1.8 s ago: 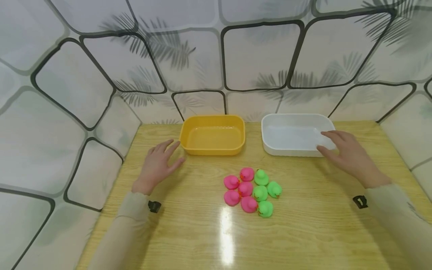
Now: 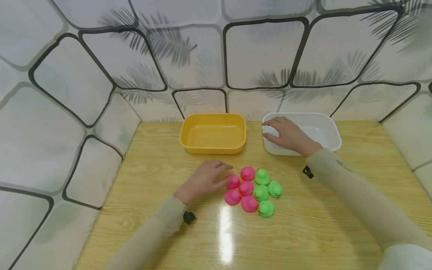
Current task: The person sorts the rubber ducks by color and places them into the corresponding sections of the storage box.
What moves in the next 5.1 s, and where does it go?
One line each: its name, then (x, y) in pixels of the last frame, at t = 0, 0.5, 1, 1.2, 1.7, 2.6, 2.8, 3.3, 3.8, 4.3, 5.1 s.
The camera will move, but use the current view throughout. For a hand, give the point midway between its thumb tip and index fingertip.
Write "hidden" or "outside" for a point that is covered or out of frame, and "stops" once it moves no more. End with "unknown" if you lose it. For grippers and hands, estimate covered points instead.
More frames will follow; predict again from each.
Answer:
pink rubber duck: (232, 181) (232, 181) (233, 181) (232, 181) (228, 179) (214, 150) (211, 144) (204, 134) (201, 129) (211, 127) (211, 127)
left hand: (232, 174) (237, 179) (238, 180) (237, 181) (231, 178) (216, 148) (212, 142) (205, 132) (203, 129) (204, 132) (214, 149)
right hand: (264, 131) (249, 131) (244, 132) stops

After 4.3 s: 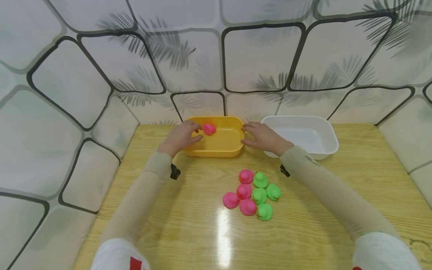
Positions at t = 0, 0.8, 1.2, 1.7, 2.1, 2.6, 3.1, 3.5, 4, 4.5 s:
pink rubber duck: (231, 200) (231, 200) (231, 200) (231, 200) (231, 200) (231, 200) (231, 200) (228, 199) (220, 189) (211, 175)
left hand: (202, 135) (213, 152) (218, 164) (224, 178) (230, 190) (234, 199) (235, 201) (231, 199) (221, 187) (212, 173)

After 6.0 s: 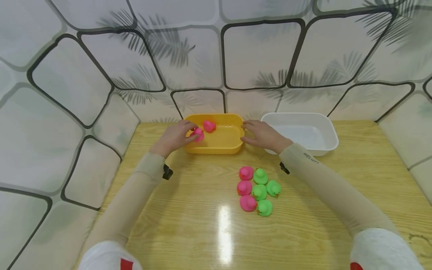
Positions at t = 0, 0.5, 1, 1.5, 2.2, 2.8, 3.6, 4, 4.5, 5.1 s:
pink rubber duck: (198, 136) (196, 129) (207, 145) stops
left hand: (198, 134) (198, 128) (198, 129) (199, 135) (208, 149) (219, 163) (239, 189) (246, 199) (253, 206) (250, 207)

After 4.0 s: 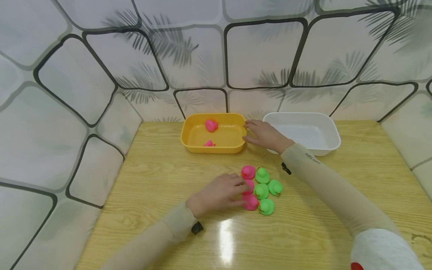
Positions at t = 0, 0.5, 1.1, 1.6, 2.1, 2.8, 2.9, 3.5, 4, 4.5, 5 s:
pink rubber duck: (250, 202) (251, 203) (248, 205) (237, 204) (223, 186) (210, 161) (210, 158) (207, 144) (202, 135) (198, 127) (199, 126)
left hand: (248, 198) (255, 204) (252, 206) (241, 204) (225, 185) (213, 161) (213, 159) (210, 144) (205, 135) (201, 127) (201, 124)

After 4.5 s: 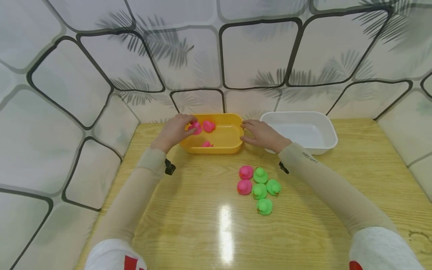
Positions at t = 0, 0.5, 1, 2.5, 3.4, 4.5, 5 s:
pink rubber duck: (195, 128) (196, 126) (209, 139) stops
left hand: (198, 127) (198, 125) (198, 131) (220, 161) (242, 185) (243, 187) (236, 187)

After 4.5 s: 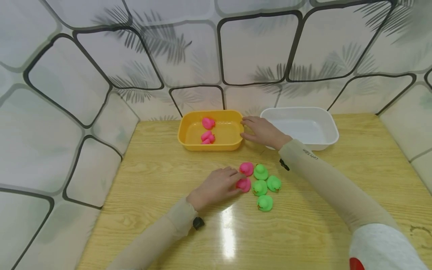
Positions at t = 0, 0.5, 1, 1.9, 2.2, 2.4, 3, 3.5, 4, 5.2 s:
pink rubber duck: (244, 184) (236, 184) (228, 176) (217, 154) (216, 146) (216, 140) (216, 126) (234, 136) stops
left hand: (244, 184) (237, 184) (228, 175) (217, 154) (216, 145) (216, 140) (216, 127) (214, 129) (216, 135) (235, 163)

